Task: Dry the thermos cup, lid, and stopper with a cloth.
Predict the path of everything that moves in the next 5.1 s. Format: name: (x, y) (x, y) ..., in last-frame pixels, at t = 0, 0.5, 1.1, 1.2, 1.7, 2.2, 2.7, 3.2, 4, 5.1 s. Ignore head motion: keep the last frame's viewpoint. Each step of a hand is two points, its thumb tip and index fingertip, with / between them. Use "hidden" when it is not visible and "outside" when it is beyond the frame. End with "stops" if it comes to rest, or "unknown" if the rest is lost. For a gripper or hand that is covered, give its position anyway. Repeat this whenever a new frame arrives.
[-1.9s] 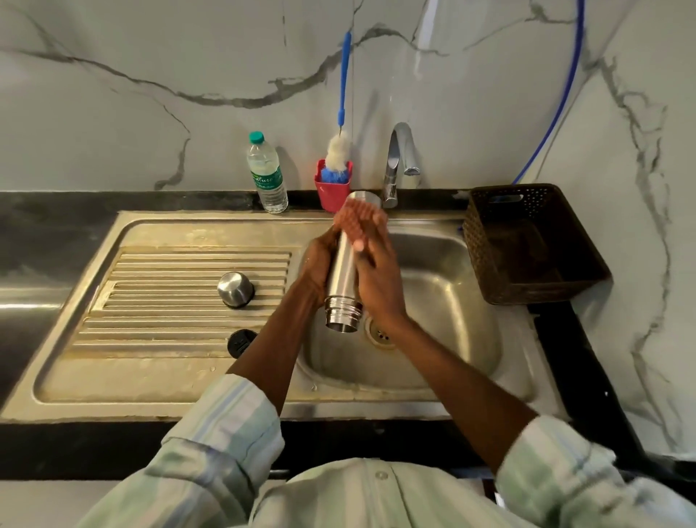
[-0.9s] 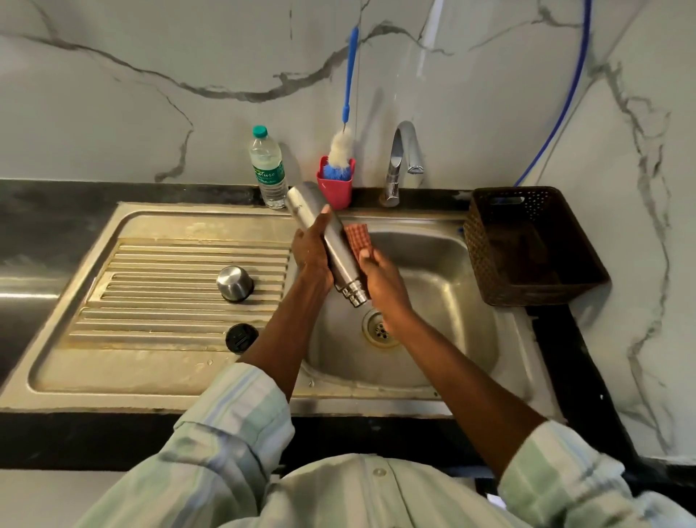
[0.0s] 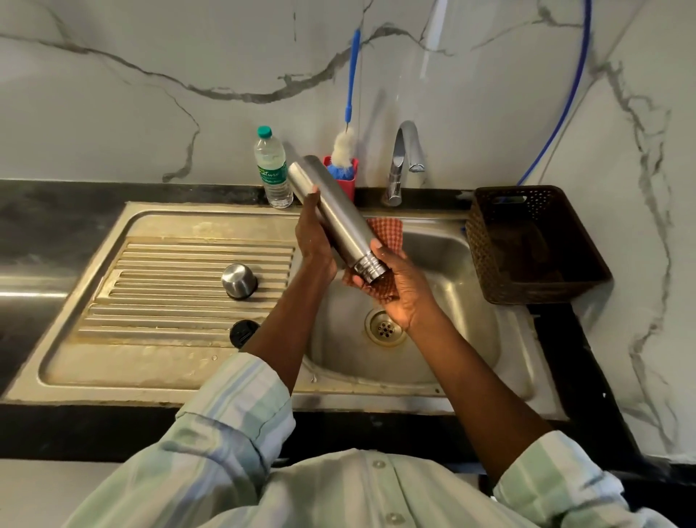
stainless steel thermos flask: (336, 216) (336, 224) (339, 232) (339, 229) (332, 231) (331, 226) (346, 270) (349, 273) (361, 262) (358, 248)
red checkered cloth: (384, 253) (384, 286) (392, 278) (390, 274) (369, 252) (387, 289) (363, 218) (358, 219) (386, 203) (377, 228)
left hand: (327, 197)/(329, 205) (350, 211)/(337, 220) (347, 213)/(334, 222) (341, 210)/(334, 224) (334, 200)/(321, 221) (319, 196)/(299, 204) (380, 256)/(357, 219) (376, 251)/(369, 237) (374, 254)/(349, 220) (358, 196)/(347, 218)
right hand: (366, 248)/(366, 246) (375, 252)/(362, 259) (382, 249)/(363, 267) (380, 246)/(364, 261) (353, 273)/(365, 241) (397, 260)/(373, 265) (359, 229)/(363, 207) (352, 236)/(361, 216) (376, 212)/(376, 210) (361, 197)/(348, 220)

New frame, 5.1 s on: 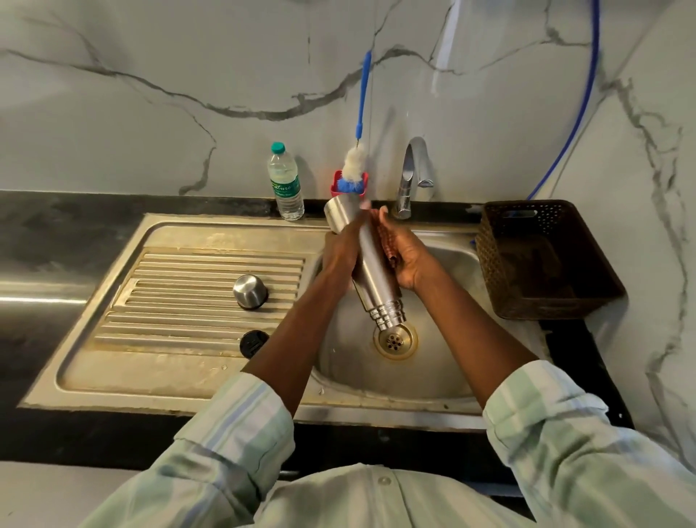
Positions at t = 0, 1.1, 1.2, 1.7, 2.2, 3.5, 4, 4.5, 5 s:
stainless steel thermos flask: (368, 261) (333, 238) (328, 234) (337, 251) (330, 251) (205, 219) (202, 223) stops
red checkered cloth: (386, 242) (394, 254) (381, 259) (393, 267) (390, 281) (277, 242) (272, 240) (277, 249) (291, 270)
left hand: (368, 211)/(357, 231) (338, 211)/(303, 221) (325, 211)/(294, 228) (325, 226)/(317, 236) (328, 229)/(300, 227) (226, 211)/(178, 192) (220, 217)/(178, 198) (222, 219)/(175, 196) (247, 278)/(228, 272)
right hand: (371, 211)/(358, 234) (382, 258)/(381, 261) (366, 274)/(378, 257) (379, 258)/(362, 272) (377, 262)/(372, 275) (267, 239)/(278, 232) (262, 241)/(273, 229) (266, 249)/(278, 240) (282, 276)/(289, 261)

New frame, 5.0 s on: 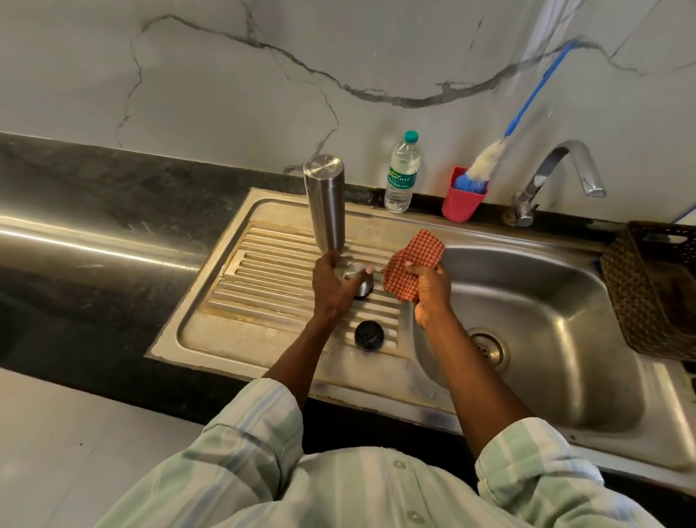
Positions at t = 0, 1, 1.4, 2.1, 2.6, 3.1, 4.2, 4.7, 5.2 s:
red checkered cloth: (412, 265) (471, 258) (497, 250) (533, 258) (540, 276) (543, 244) (540, 238) (538, 250) (539, 268)
small steel thermos cup lid: (359, 280) (454, 285) (471, 276) (501, 258) (527, 247) (513, 253) (504, 258) (509, 256) (514, 250)
left hand: (369, 267)/(343, 257) (465, 250)/(478, 257) (486, 256)/(495, 258) (510, 254)/(502, 242) (543, 251)/(539, 241) (525, 228)/(517, 220) (515, 239)/(514, 250) (513, 252)/(518, 247) (527, 257)/(530, 243)
right hand: (402, 269)/(411, 255) (472, 271)/(475, 244) (496, 263)/(495, 246) (528, 237)/(519, 241) (555, 226)/(521, 229) (534, 234)/(521, 230) (522, 241)/(525, 233) (523, 244)/(518, 237) (530, 234)/(513, 236)

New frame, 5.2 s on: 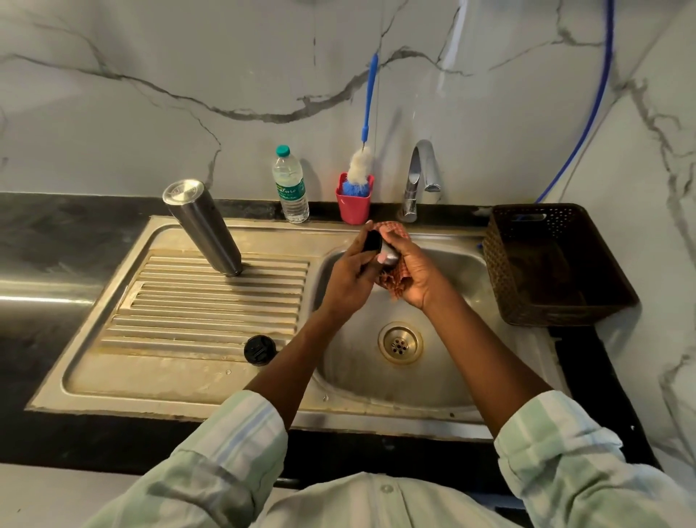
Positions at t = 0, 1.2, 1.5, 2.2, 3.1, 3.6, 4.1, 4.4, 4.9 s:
red checkered cloth: (395, 263) (396, 251) (390, 228) (392, 256) (314, 287) (299, 288) (301, 295) (302, 306) (331, 310)
small steel thermos cup lid: (383, 248) (382, 255) (378, 247) (380, 247) (270, 274) (253, 277) (253, 291) stops
black thermos stopper: (259, 349) (259, 349) (259, 349) (259, 349) (259, 349) (259, 349) (259, 349) (259, 349) (283, 329)
left hand: (382, 254)/(388, 240) (377, 246)/(383, 240) (374, 231)/(375, 217) (374, 246)/(377, 233) (265, 269)/(266, 272) (260, 282)/(242, 269) (264, 303)/(240, 284) (250, 307)/(245, 312) (304, 339)/(284, 319)
right hand: (379, 234)/(372, 236) (380, 236)/(383, 236) (390, 218)/(379, 221) (389, 223)/(373, 236) (321, 269)/(304, 274) (304, 270)/(291, 275) (303, 279)/(295, 284) (304, 289)/(295, 295) (335, 293)/(326, 297)

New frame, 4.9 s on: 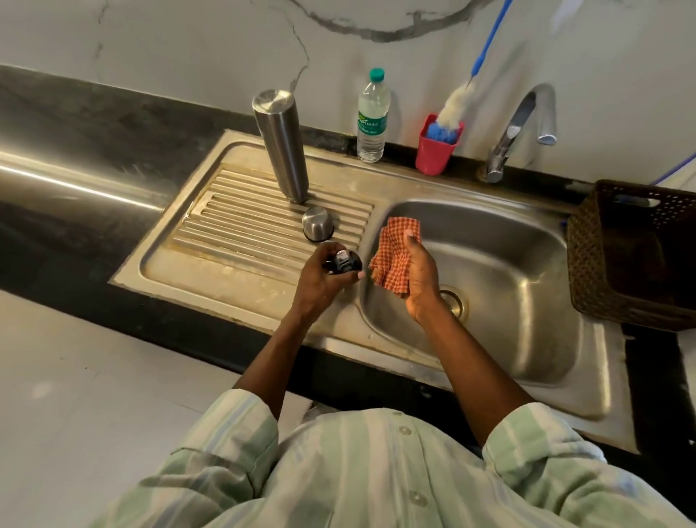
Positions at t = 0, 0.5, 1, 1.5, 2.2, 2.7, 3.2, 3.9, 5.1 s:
red checkered cloth: (394, 255) (435, 230) (452, 229) (449, 221) (443, 241) (453, 228) (457, 235) (460, 280) (455, 248)
black thermos stopper: (344, 262) (434, 265) (440, 256) (436, 255) (439, 262) (440, 256) (445, 256) (448, 256) (438, 250)
left hand: (362, 276)/(345, 253) (436, 259)/(437, 251) (429, 226)/(438, 240) (428, 226)/(439, 242) (431, 228)/(430, 248) (439, 226)/(430, 244) (445, 252)/(439, 252) (445, 262)/(434, 248) (435, 237)/(445, 245)
right hand: (403, 238)/(391, 241) (440, 233)/(428, 244) (459, 228)/(446, 229) (449, 229)/(442, 228) (447, 226)/(432, 243) (450, 232)/(449, 229) (458, 233)/(447, 238) (453, 229)/(435, 246) (465, 237)/(457, 233)

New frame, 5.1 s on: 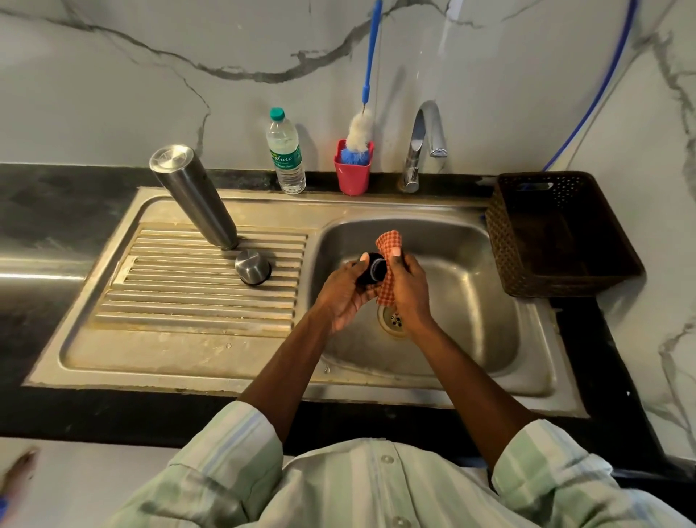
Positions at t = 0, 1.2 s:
red checkered cloth: (387, 265) (414, 273)
left hand: (366, 258)/(377, 264) (388, 279)/(359, 267)
right hand: (393, 252)/(387, 249) (413, 271)/(411, 267)

